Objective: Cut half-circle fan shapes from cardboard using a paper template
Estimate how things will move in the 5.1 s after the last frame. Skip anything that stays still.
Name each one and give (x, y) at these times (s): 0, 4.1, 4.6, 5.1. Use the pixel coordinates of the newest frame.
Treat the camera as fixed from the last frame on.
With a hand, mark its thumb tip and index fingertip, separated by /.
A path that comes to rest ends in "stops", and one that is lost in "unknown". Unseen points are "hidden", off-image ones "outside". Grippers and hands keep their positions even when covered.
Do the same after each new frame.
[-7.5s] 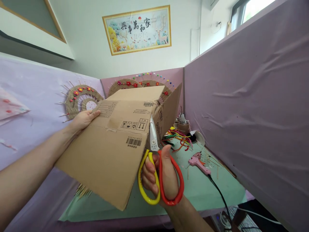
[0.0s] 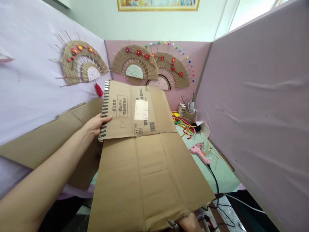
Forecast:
large cardboard piece with white label: (142, 158) outside outside outside
red and yellow scissors: (175, 225) (151, 152) stops
left hand: (114, 119)/(112, 114) outside outside/(192, 229) outside/(192, 229)
right hand: (167, 226)/(162, 216) outside outside outside

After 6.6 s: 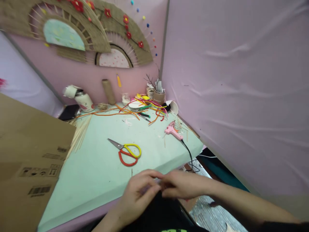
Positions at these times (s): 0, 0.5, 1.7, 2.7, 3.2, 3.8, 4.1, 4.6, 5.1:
creased cardboard panel: (30, 161) (30, 161) (30, 161) outside (47, 171) (125, 162) (123, 164) (122, 143) (121, 139)
red and yellow scissors: (126, 151) (126, 151) (139, 134) (148, 131) (151, 131) (155, 131) stops
left hand: (155, 184)/(160, 185) (121, 169)/(121, 159) unknown
right hand: (161, 185)/(161, 183) (178, 133)/(181, 133) (138, 137)/(141, 134) (151, 133)/(153, 132) (155, 133)/(156, 131) (157, 132)/(158, 132) (157, 133)/(158, 131) (156, 132)/(158, 131) (155, 131)/(158, 127)

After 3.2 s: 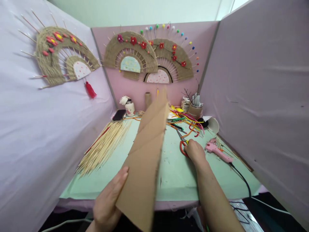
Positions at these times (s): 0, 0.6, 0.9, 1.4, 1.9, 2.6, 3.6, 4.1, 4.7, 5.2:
creased cardboard panel: (112, 152) (158, 166) (155, 167) (154, 147) (155, 143) (153, 142) (153, 142) (153, 142) (152, 139) (152, 169)
red and yellow scissors: (183, 143) (188, 145) (187, 145) (187, 145) (188, 144) (189, 148) stops
right hand: (189, 147)/(189, 145) (191, 147)/(192, 146) (190, 147)/(192, 146) (190, 147)/(192, 146) (189, 144)/(192, 142) (178, 218)/(168, 186) unknown

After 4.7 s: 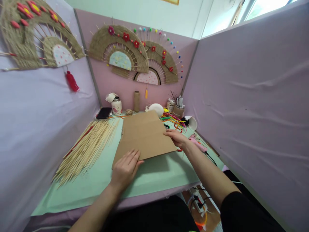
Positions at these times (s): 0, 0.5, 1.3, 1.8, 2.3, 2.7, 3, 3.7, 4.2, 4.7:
creased cardboard panel: (143, 137) (145, 164) (143, 147) (143, 147) (143, 147) (143, 147) (143, 147) (143, 147) (135, 147) (112, 140)
white round paper template: (156, 110) (156, 110) (156, 110) (156, 110) (153, 106) (151, 103) (112, 102) (103, 119) stops
left hand: (142, 161)/(142, 153) (144, 202)/(145, 188) (143, 175)/(143, 167) (133, 131)/(131, 127) (124, 133)/(121, 128) (123, 134)/(122, 130) (121, 133)/(122, 130) (124, 128)/(119, 127) (114, 127)/(109, 125) (105, 132)/(101, 125)
right hand: (163, 131)/(162, 133) (173, 163)/(169, 159) (172, 139)/(171, 140) (155, 127)/(156, 125) (156, 114)/(158, 111) (156, 102)/(156, 103) (122, 107)/(119, 106) (157, 121)/(153, 121) (161, 116)/(158, 115) (153, 120)/(151, 119)

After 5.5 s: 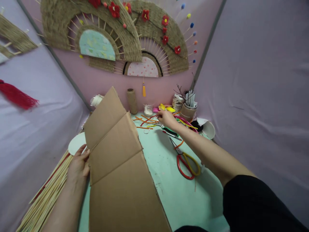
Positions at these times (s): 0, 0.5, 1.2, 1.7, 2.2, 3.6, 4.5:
creased cardboard panel: (120, 171) (121, 169) (134, 177) stops
clear plastic protractor: hidden hidden hidden hidden hidden (143, 211) (142, 200)
left hand: (91, 151)/(87, 145) (92, 151)/(87, 145) (107, 153)/(103, 148) (109, 154)/(105, 149) (110, 153)/(105, 149) (114, 225)/(116, 209) outside/(117, 211)
right hand: (159, 118)/(156, 118) (150, 134)/(149, 134) (196, 181)/(187, 179) (160, 119)/(161, 117) unknown

